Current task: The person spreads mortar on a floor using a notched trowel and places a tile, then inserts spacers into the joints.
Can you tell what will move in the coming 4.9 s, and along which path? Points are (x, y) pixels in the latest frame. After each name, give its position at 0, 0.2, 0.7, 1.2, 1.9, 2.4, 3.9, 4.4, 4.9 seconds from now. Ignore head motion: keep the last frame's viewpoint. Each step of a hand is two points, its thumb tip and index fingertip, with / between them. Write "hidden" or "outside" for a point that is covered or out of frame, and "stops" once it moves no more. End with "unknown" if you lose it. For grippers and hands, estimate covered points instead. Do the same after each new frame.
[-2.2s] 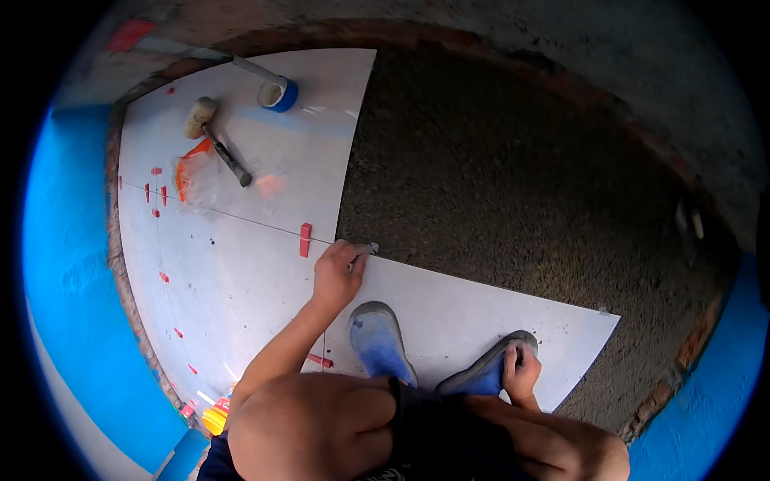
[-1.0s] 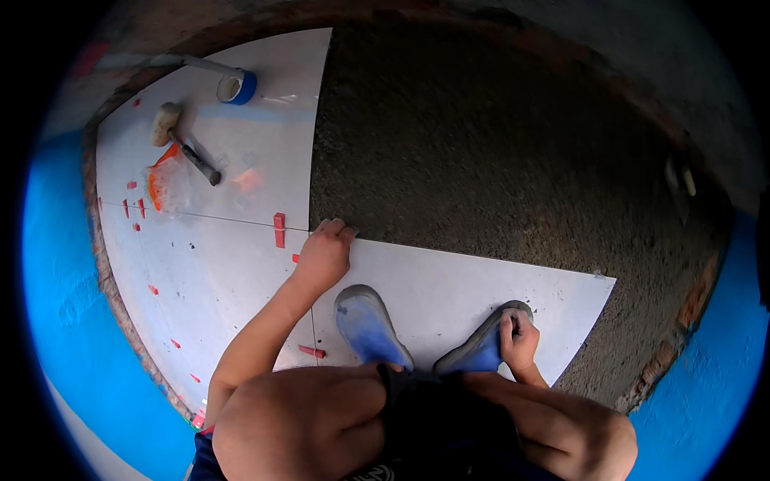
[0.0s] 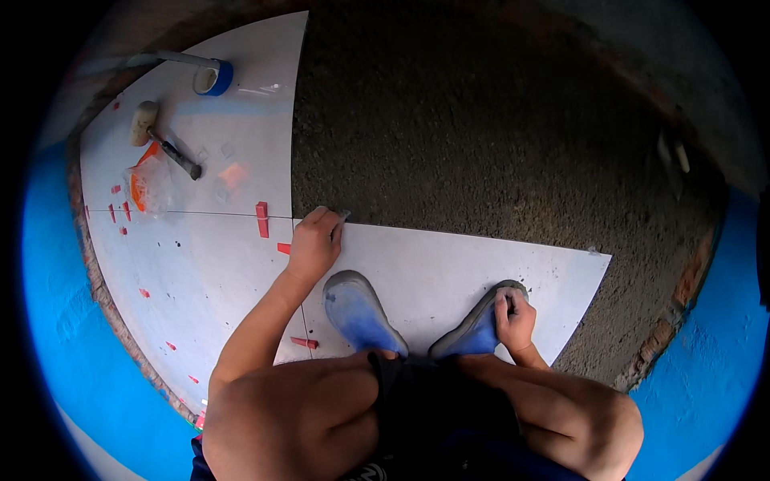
clear plastic tile spacer clip: (223, 195) (223, 195) (223, 195) (219, 198) (213, 202) (256, 198) (294, 172) stops
left hand: (338, 226)/(340, 222) (329, 230)/(337, 224) (326, 231)/(337, 225) (331, 235)/(338, 227) (224, 204)/(211, 201) (267, 192)/(266, 187) (287, 171)/(283, 172) (286, 177)/(285, 180) (285, 178)/(282, 179)

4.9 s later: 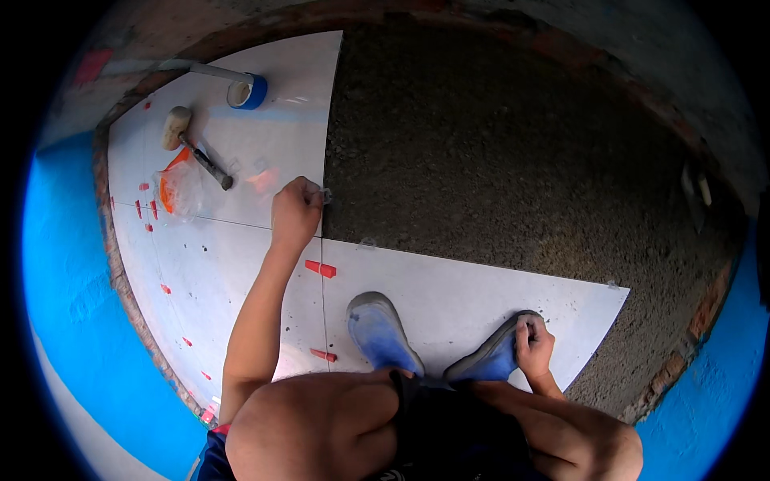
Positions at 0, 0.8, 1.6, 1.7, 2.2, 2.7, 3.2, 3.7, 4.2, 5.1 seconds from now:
notched steel trowel: (698, 195) (698, 195) (698, 195) (698, 195) (698, 195) (698, 195) (698, 195) (698, 195) (698, 195) (672, 242)
left hand: (317, 195)/(313, 196) (308, 216)/(324, 199) (317, 217)/(321, 210) (319, 218)/(319, 212) (288, 200)/(292, 182) (321, 200)/(312, 202) (324, 191)/(316, 196) (308, 193)/(299, 199) (316, 223)/(310, 227) (265, 232)/(262, 246)
right hand: (522, 324)/(521, 323) (521, 324)/(519, 323) (520, 324)/(520, 323) (520, 323)/(520, 322) (520, 324)/(519, 323) (520, 324)/(518, 324) (521, 322)/(520, 323) (564, 312)/(559, 314) (714, 209)/(704, 203) (686, 254)/(683, 238)

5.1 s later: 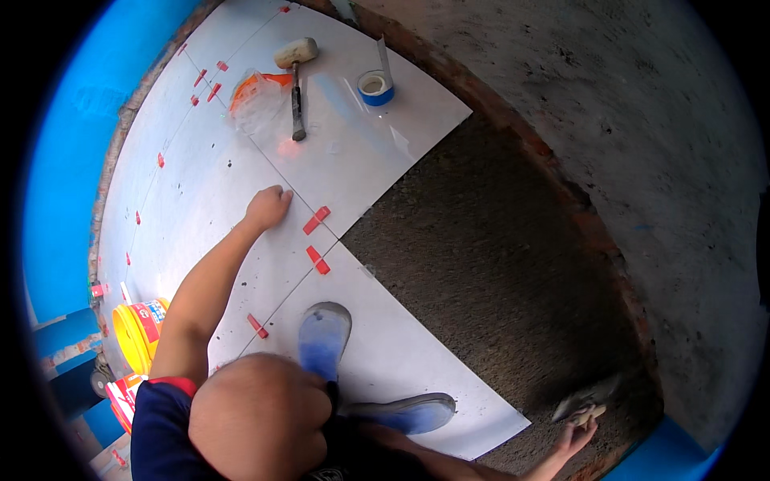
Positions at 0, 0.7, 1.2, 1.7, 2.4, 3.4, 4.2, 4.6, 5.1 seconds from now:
notched steel trowel: (586, 404) (573, 327) (449, 239) (496, 213) (478, 202) (463, 249) (514, 212) (521, 197) (458, 224)
left hand: (293, 193)/(280, 200) (320, 206)/(296, 199) (323, 204)/(296, 202) (320, 203)/(294, 203) (320, 203)/(294, 203) (318, 204)/(292, 202) (314, 204)/(288, 201) stops
right hand: (593, 418)/(596, 406) (557, 342)/(559, 346) (439, 267)/(457, 260) (495, 224)/(500, 232) (487, 197)/(504, 195) (466, 263)/(484, 263) (510, 244)/(525, 233) (525, 217)/(538, 205) (475, 252)/(484, 238)

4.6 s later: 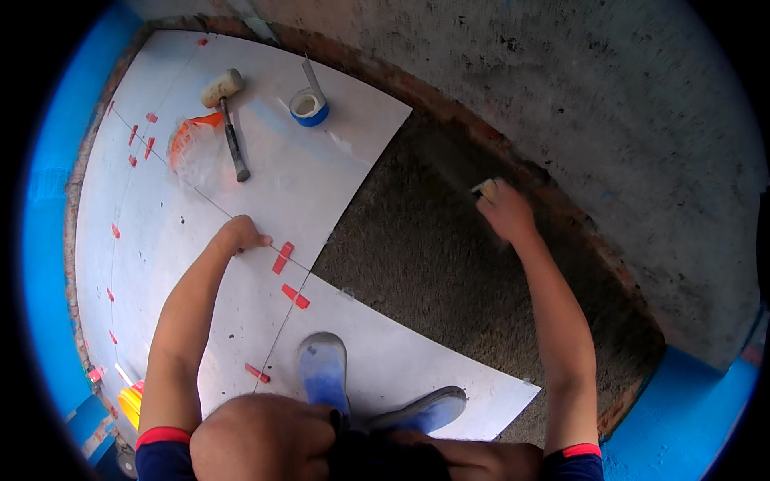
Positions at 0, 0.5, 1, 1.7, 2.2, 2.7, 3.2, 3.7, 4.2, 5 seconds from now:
notched steel trowel: (472, 184) (416, 228) (429, 249) (528, 251) (455, 240) (418, 281) (542, 280) (481, 293) (516, 292) (577, 366)
left hand: (270, 243)/(245, 246) (268, 242)/(244, 243) (272, 242)/(246, 246) (267, 241)/(244, 246) (258, 239)/(241, 239) (260, 239)/(240, 240) (259, 239)/(239, 239) (258, 236)/(238, 239) (248, 231)/(229, 236) (247, 229)/(231, 231)
right hand: (481, 203)/(490, 187) (439, 251)/(445, 234) (447, 291)/(448, 270) (509, 273)/(514, 269) (440, 270)/(455, 257) (421, 321)/(427, 299) (523, 302)/(530, 299) (483, 331)/(487, 318) (509, 325)/(518, 317) (594, 366)/(582, 368)

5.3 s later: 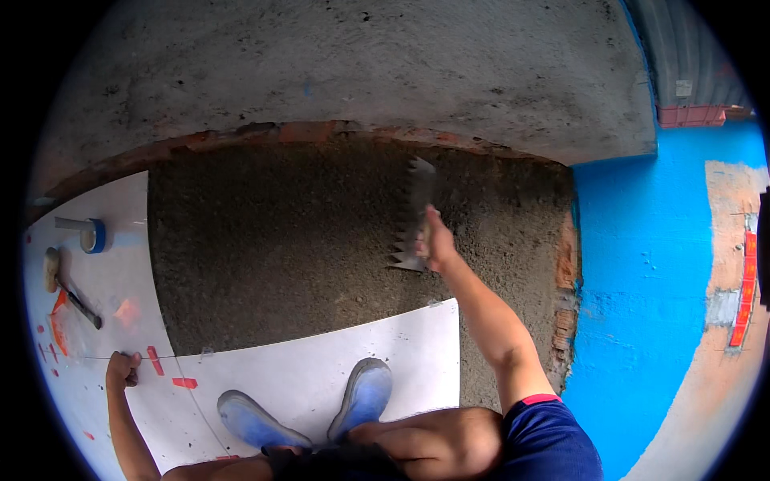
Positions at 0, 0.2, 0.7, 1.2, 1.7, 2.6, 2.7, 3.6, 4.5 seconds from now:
notched steel trowel: (417, 219) (335, 212) (191, 255) (266, 208) (414, 204) (491, 202) (488, 205) (450, 201) (329, 206)
right hand: (429, 206)/(421, 221) (347, 203)/(345, 222) (196, 263)/(207, 269) (256, 229)/(272, 229) (409, 211)/(413, 216) (487, 200)/(497, 201) (483, 205)/(493, 204) (457, 212)/(460, 208) (335, 220)/(350, 210)

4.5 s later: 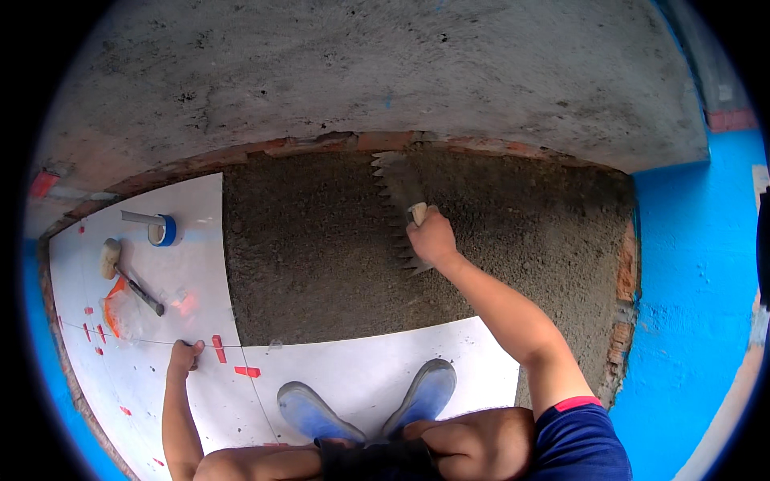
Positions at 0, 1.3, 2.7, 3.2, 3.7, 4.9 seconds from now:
notched steel trowel: (408, 212) (559, 258) (534, 248) (552, 240) (550, 225) (550, 225)
left hand: (200, 343)/(192, 349) (192, 338)/(185, 348) (189, 337)/(184, 346) (178, 347)/(172, 354) (202, 345)/(192, 355) (192, 312)/(184, 303)
right hand: (412, 225)/(426, 216) (562, 263)/(564, 268) (536, 263)/(547, 256) (551, 250)/(559, 246) (518, 230)/(514, 232) (476, 309)/(483, 309)

